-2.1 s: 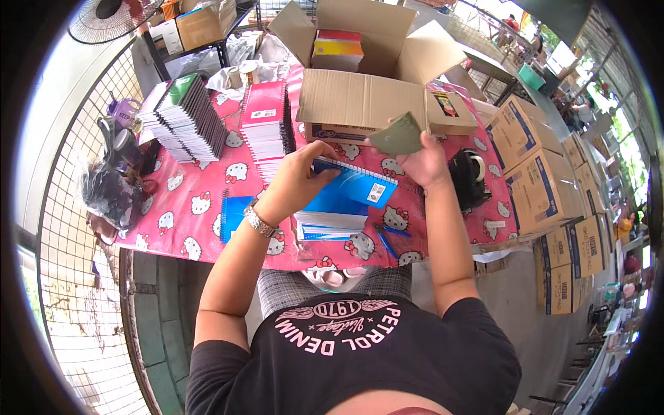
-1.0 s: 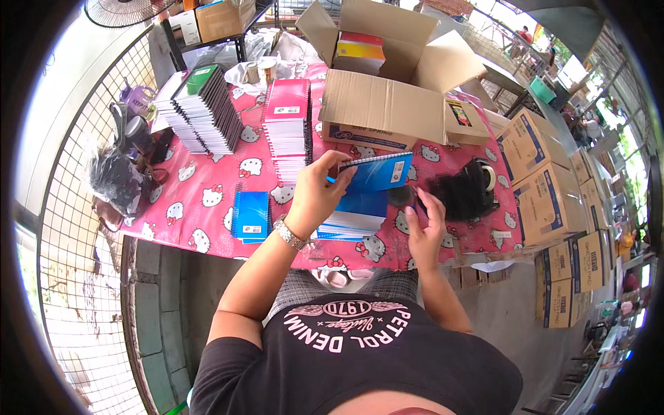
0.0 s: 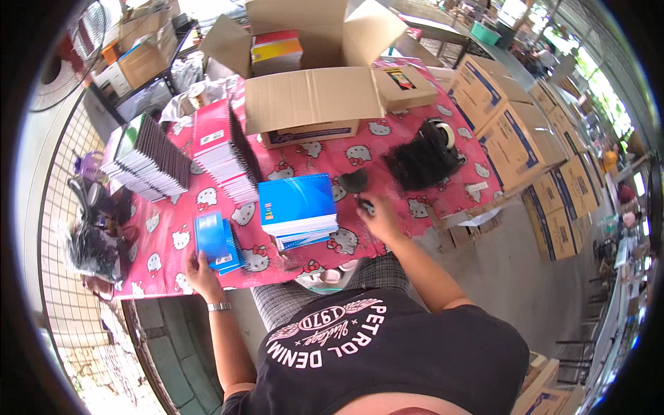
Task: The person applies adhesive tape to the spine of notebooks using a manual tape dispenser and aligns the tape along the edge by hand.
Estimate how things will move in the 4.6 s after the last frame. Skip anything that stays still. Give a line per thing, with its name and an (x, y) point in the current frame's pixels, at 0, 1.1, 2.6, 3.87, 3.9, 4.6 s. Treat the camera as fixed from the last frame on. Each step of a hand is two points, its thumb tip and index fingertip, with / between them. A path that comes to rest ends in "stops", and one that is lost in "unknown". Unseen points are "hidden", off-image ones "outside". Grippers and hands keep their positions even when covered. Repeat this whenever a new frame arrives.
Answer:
blue-handled pliers: (366, 206) (363, 227) stops
stack of blue unbound notebooks: (297, 201) (301, 202) (292, 189) (312, 217) (312, 217) hidden
left hand: (200, 251)/(197, 247) (313, 183)/(308, 167) (305, 161)/(302, 168) (309, 227)/(312, 216) (309, 228)/(313, 217) (309, 190)/(316, 179)
right hand: (358, 211)/(362, 197) (349, 200)/(350, 171) (337, 217)/(332, 188) (333, 179)/(342, 165) (337, 175)/(347, 163) (356, 177)/(349, 163)

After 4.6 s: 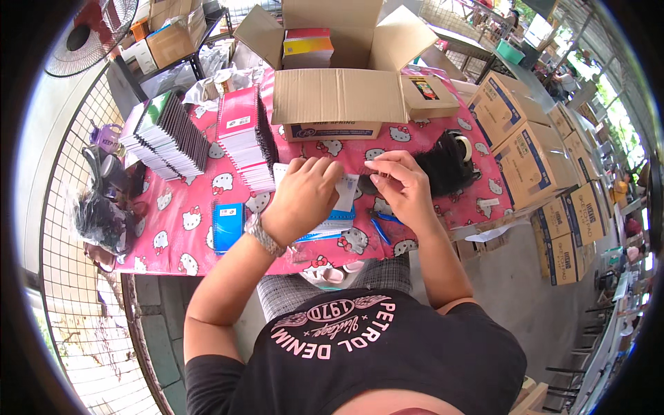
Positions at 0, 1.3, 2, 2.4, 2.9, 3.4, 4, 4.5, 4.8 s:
blue notebook: (324, 189) (320, 194) (321, 198) (326, 198) (325, 200) (331, 202) (320, 191) (301, 192) (332, 185)
white paper sheet: (344, 190) (347, 159) stops
black spiral coil: (382, 174) hidden hidden hidden hidden (353, 196) hidden hidden hidden
left hand: (328, 184)/(337, 173) (322, 221)/(325, 211) (318, 222)/(328, 212) (311, 197)/(320, 186) (311, 194)/(323, 189) (317, 219)/(324, 205) (301, 211)/(311, 195) (302, 197)/(312, 184) (310, 190)/(304, 190)
right hand: (375, 176)/(371, 161) (357, 142)/(375, 138) (375, 187)/(367, 178) (345, 227)/(348, 210) (348, 222)/(345, 213) (339, 207)/(346, 184) (327, 210)/(331, 170) (317, 191)/(313, 172) (336, 199)/(344, 171)

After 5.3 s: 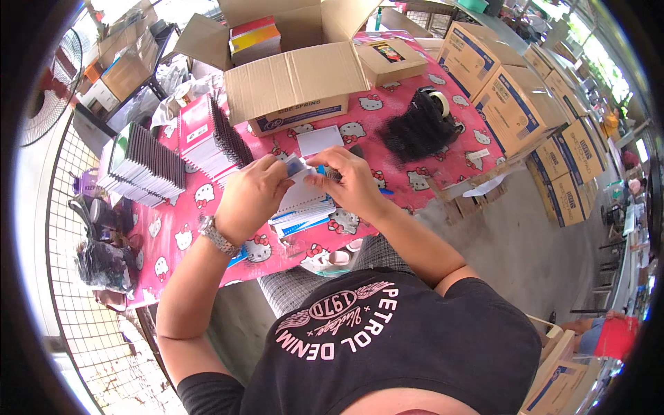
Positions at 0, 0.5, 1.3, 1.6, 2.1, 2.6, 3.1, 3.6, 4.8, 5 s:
olive green rubber pad: (356, 153) (356, 153) (356, 153) (356, 153) hidden hidden hidden (335, 154) (329, 140) (324, 145)
blue notebook: (301, 176) (292, 188) (289, 192) (295, 188) (297, 190) (300, 193) (297, 193) (300, 190) (298, 184) (297, 185)
black spiral coil: hidden (332, 160) (327, 155) (324, 156) (319, 157) (320, 165) (317, 174) (344, 168) (319, 163) (310, 165)
left hand: (290, 185)/(280, 181) (295, 196)/(282, 188) (276, 170)/(290, 149) (276, 176)/(287, 150) (292, 178)/(294, 162) (300, 176)/(300, 166) (308, 184)/(306, 170) (306, 182)/(290, 165) (290, 184)/(282, 166) (291, 182)/(282, 165)
right hand: (312, 180)/(312, 165) (319, 186)/(319, 179) (306, 158)/(308, 146) (314, 189)/(318, 152) (325, 163)/(311, 152) (327, 170)/(321, 165) (322, 178)/(320, 157) (340, 174)/(349, 159) (357, 144)/(345, 134) (353, 149)/(341, 141)

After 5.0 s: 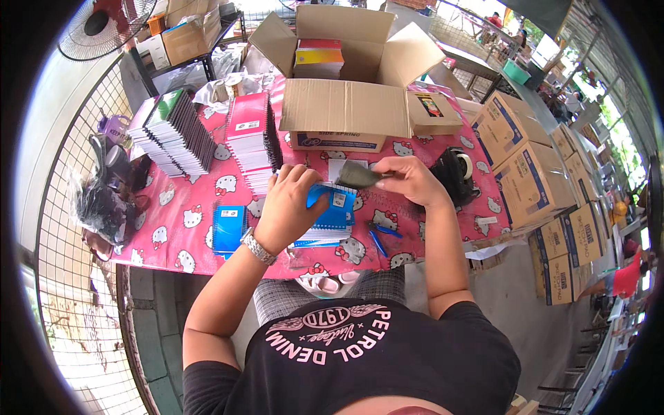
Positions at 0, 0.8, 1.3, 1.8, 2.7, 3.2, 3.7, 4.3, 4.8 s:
olive green rubber pad: (358, 175) (344, 167) (339, 171) (376, 193) (369, 194) (369, 194) (369, 194) (369, 194) hidden
blue-handled pliers: (378, 234) (378, 234) (378, 234) (378, 234) (315, 209) (385, 205) (376, 238) stops
blue notebook: (326, 203) (323, 197) (323, 203) (329, 177) (330, 178) (227, 221) stops
blue notebook: hidden hidden hidden (314, 216) (314, 216) (314, 216) (314, 216) (328, 202) (334, 201)
black spiral coil: (342, 189) (343, 182) (329, 185) (328, 164) (330, 165) (225, 198) hidden hidden hidden
left hand: (320, 199)/(317, 181) (308, 188)/(303, 172) (310, 192)/(303, 175) (309, 175)/(304, 172) (300, 193)/(301, 173) (208, 199)/(212, 190) (308, 215)/(309, 193) (319, 194)/(323, 182) (334, 198)/(335, 187)
right hand: (384, 186)/(376, 176) (370, 182)/(358, 171) (365, 182)/(354, 173) (377, 209)/(374, 197) (322, 226)/(326, 192) (381, 217)/(388, 194) (408, 198)/(414, 191) (379, 197)/(377, 175) (368, 188)/(359, 175)

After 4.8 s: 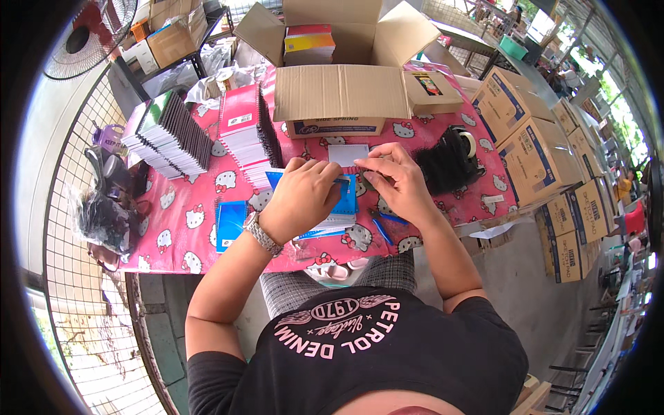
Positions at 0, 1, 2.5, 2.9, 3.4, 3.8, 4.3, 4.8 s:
olive green rubber pad: hidden hidden hidden (365, 177) (360, 173) (353, 161) (327, 156) (331, 152)
black spiral coil: (358, 169) (366, 179) (361, 185) (390, 212) (357, 186) (328, 174) (325, 174) (322, 173)
left hand: (335, 187)/(336, 175) (343, 192)/(343, 179) (344, 195)/(343, 179) (334, 192)/(328, 180) (339, 194)/(324, 177) (307, 181)/(301, 165) (303, 183)/(298, 167) (298, 177)/(293, 165)
right hand: (370, 174)/(360, 161) (365, 190)/(357, 161) (363, 194)/(356, 177) (360, 179)/(376, 168) (365, 178)/(356, 176) (361, 162)/(342, 157) (341, 164)/(323, 160) (332, 157)/(330, 154)

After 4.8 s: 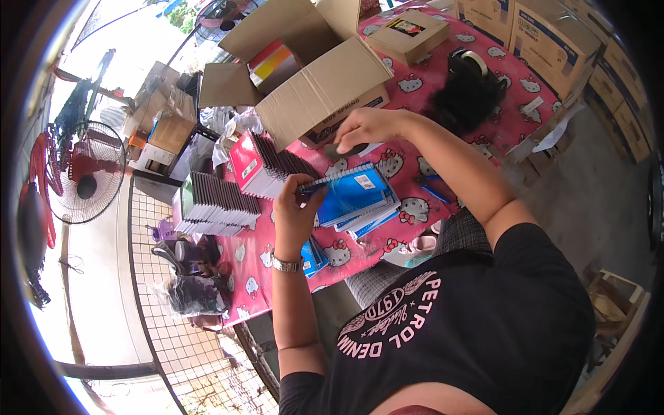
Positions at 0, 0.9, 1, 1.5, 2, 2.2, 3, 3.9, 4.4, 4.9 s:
olive green rubber pad: (342, 149) (414, 151) (414, 151) (414, 151) (414, 151) (414, 151) hidden hidden (405, 157) (367, 157)
blue notebook: (348, 193) (303, 192) (283, 197) (296, 251) (293, 243) stops
blue notebook: hidden (366, 189) (366, 189) (366, 189) (366, 189) (350, 189) (356, 188) (366, 190) (358, 188) (357, 186)
black spiral coil: (340, 174) (303, 171) (288, 173) hidden hidden hidden hidden hidden hidden hidden
black spiral coil: hidden hidden hidden hidden hidden hidden (373, 150) (378, 161) (423, 163) (366, 169)
left hand: (321, 190)/(312, 182) (301, 206)/(295, 200) (296, 212)/(286, 205) (292, 273)/(289, 277) (355, 213)/(355, 202) (359, 215)/(362, 205) (344, 179)/(343, 165) (359, 178)/(353, 160) (345, 181)/(332, 169) (347, 185)/(333, 173)
right hand: (344, 154)/(345, 150) (306, 208)/(308, 202) (300, 215)/(304, 209) (420, 118)/(422, 110) (443, 120)/(443, 120) (442, 113)/(439, 108) (380, 158)/(367, 149) (374, 168)/(364, 151) (397, 156)/(400, 142) (372, 162)/(346, 157)

